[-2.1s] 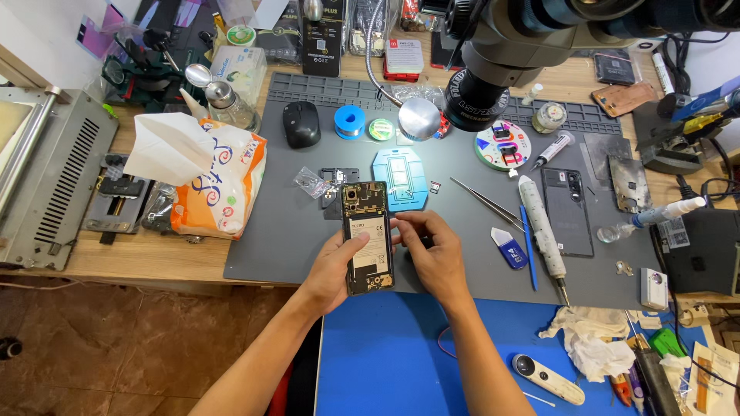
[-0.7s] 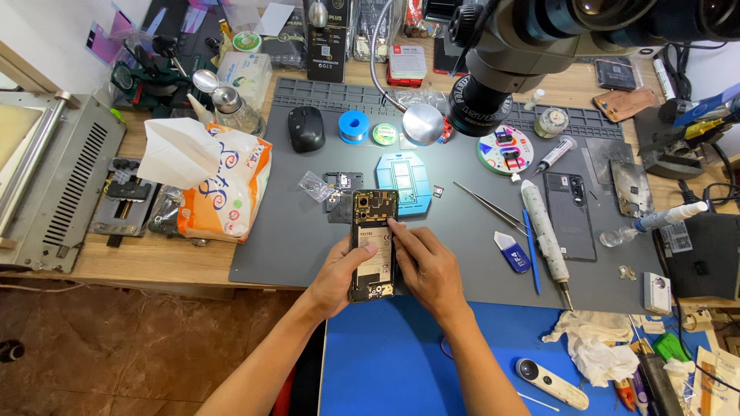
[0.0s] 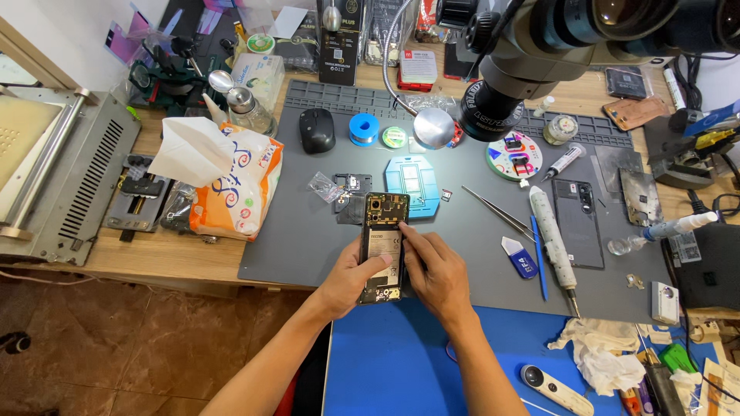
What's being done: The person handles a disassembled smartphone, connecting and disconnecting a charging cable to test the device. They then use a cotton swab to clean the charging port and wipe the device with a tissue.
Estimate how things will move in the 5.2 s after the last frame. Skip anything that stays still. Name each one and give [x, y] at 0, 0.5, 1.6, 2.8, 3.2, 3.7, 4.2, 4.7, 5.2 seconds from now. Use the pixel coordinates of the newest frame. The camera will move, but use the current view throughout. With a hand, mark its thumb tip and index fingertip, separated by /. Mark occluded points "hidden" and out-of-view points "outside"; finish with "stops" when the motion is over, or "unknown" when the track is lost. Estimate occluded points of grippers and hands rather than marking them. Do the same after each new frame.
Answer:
disassembled smartphone: [384, 247] [383, 247] [386, 251] [386, 248] [386, 250] [384, 250] [381, 245] [376, 242] [412, 250]
left hand: [395, 255]/[398, 237] [395, 256]/[398, 238] [401, 265]/[406, 242] [404, 256]/[410, 236] [402, 256]/[408, 237] [405, 258]/[405, 238] [396, 252]/[392, 235] [399, 244]/[400, 224] [427, 271]/[421, 234]
right hand: [409, 242]/[400, 225] [409, 242]/[401, 226] [409, 246]/[401, 229] [408, 248]/[400, 229] [407, 248]/[399, 228] [404, 248]/[398, 228] [407, 246]/[397, 222] [423, 244]/[419, 213] [473, 260]/[456, 246]

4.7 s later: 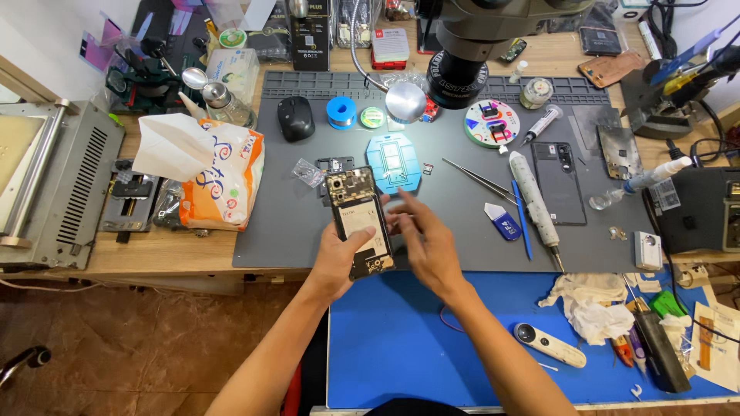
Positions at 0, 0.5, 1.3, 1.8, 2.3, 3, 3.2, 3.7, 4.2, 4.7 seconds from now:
disassembled smartphone: [360, 223] [395, 228] [410, 237] [479, 210] [603, 189] [571, 193] [537, 199] [555, 187] [566, 189] [565, 201]
left hand: [381, 222]/[381, 203] [409, 245]/[403, 211] [432, 271]/[428, 212] [488, 242]/[487, 180] [597, 245]/[641, 117] [600, 247]/[583, 134] [562, 245]/[544, 139] [560, 227]/[580, 115] [573, 231]/[589, 123] [599, 247]/[569, 138]
right hand: [405, 220]/[398, 190] [455, 232]/[439, 220] [457, 219]/[441, 209] [575, 151]/[556, 136] outside unknown

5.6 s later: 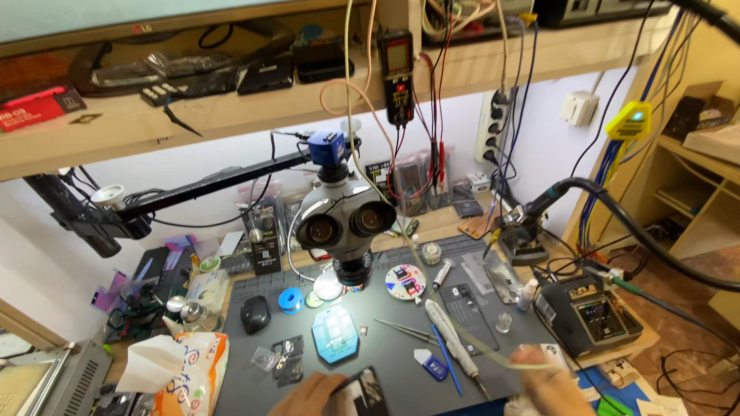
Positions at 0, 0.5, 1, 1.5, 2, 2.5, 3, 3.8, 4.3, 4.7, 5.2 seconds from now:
disassembled smartphone: [356, 399] [314, 404] [323, 406] [333, 384] [331, 394] [336, 392] [337, 395] [332, 399] stops
pale green charging cable: [410, 248] [427, 271] [415, 275] [419, 306] [377, 314] [396, 309] [392, 303] [423, 282] [413, 287] stops
pink charging cable: [353, 88] [390, 272] stops
left hand: [348, 403]/[348, 375] outside/[310, 376] outside/[320, 378] [343, 409]/[337, 361] outside/[336, 373] outside/[342, 371] outside/[341, 373] [364, 408]/[355, 376] stops
right hand: [524, 353]/[513, 366] [455, 409]/outside outside [395, 368]/[394, 375] [394, 378]/[379, 371] [362, 404]/[355, 368] [371, 382]/[364, 369] [385, 374]/[382, 377] [380, 379]/[380, 377] stops

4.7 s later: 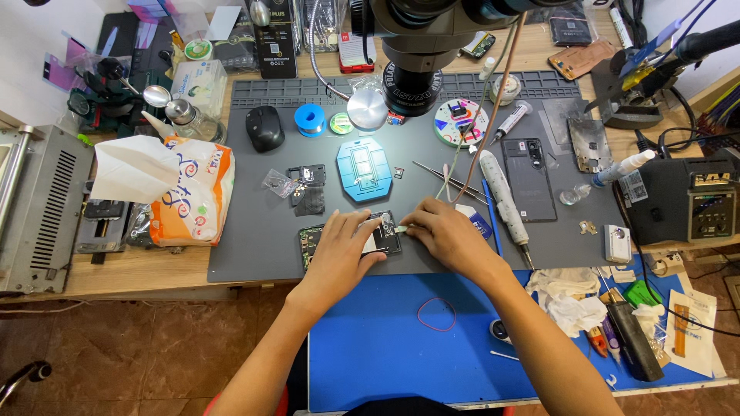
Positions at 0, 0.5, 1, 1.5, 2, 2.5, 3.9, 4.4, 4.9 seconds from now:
disassembled smartphone: [351, 239] [351, 239] [350, 239] [350, 239] [350, 239] [355, 229] [371, 238] [367, 237] [364, 238]
pale green charging cable: [468, 129] [474, 129] [475, 129] [465, 131] [456, 144] [459, 135] [500, 82] [496, 109] [494, 110]
left hand: [386, 257]/[379, 221] [385, 256]/[378, 221] [385, 256]/[378, 220] [382, 256]/[378, 220] [386, 255]/[380, 216] [387, 245]/[384, 205] [328, 220]/[331, 208] [320, 227]/[327, 214] [322, 229]/[329, 216]

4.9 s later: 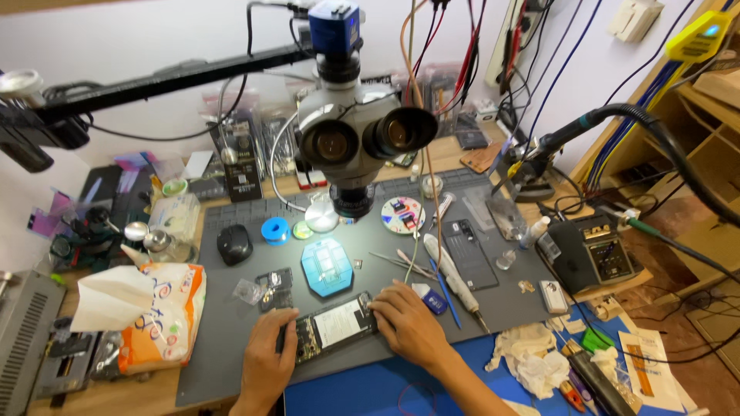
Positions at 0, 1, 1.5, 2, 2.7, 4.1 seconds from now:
disassembled smartphone: [332, 327] [334, 322] [337, 321] [337, 322] [337, 324] [294, 304]
pale green charging cable: [421, 202] [420, 207] [420, 193] [423, 191] [433, 216] [419, 212]
left hand: [291, 326]/[297, 312] [289, 331]/[305, 322] [312, 338]/[313, 323] [309, 337]/[308, 318] [374, 394]/[383, 380] [310, 295]/[311, 275]
right hand: [375, 314]/[370, 305] [370, 309]/[366, 304] [371, 311]/[367, 306] [381, 305]/[380, 301] [357, 350]/[344, 298] [359, 307]/[358, 302]

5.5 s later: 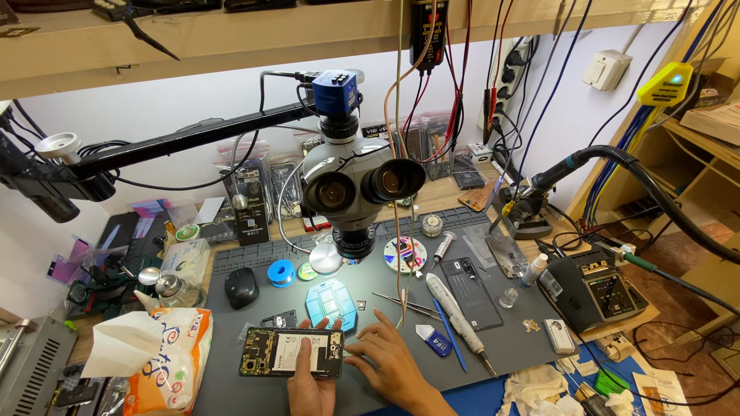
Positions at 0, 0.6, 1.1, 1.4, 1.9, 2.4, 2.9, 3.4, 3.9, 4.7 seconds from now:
pale green charging cable: [397, 225] [398, 227] [396, 228] [396, 226] [396, 225] [396, 223] [397, 222] [398, 222] [411, 245] [409, 225]
left hand: [304, 340]/[306, 322] [305, 340]/[308, 321] [302, 341]/[303, 321] [301, 342]/[303, 322] [301, 342]/[302, 321] [301, 342]/[302, 320] [301, 341]/[302, 319] [301, 342]/[302, 319] [306, 347]/[306, 324] [320, 347]/[307, 324]

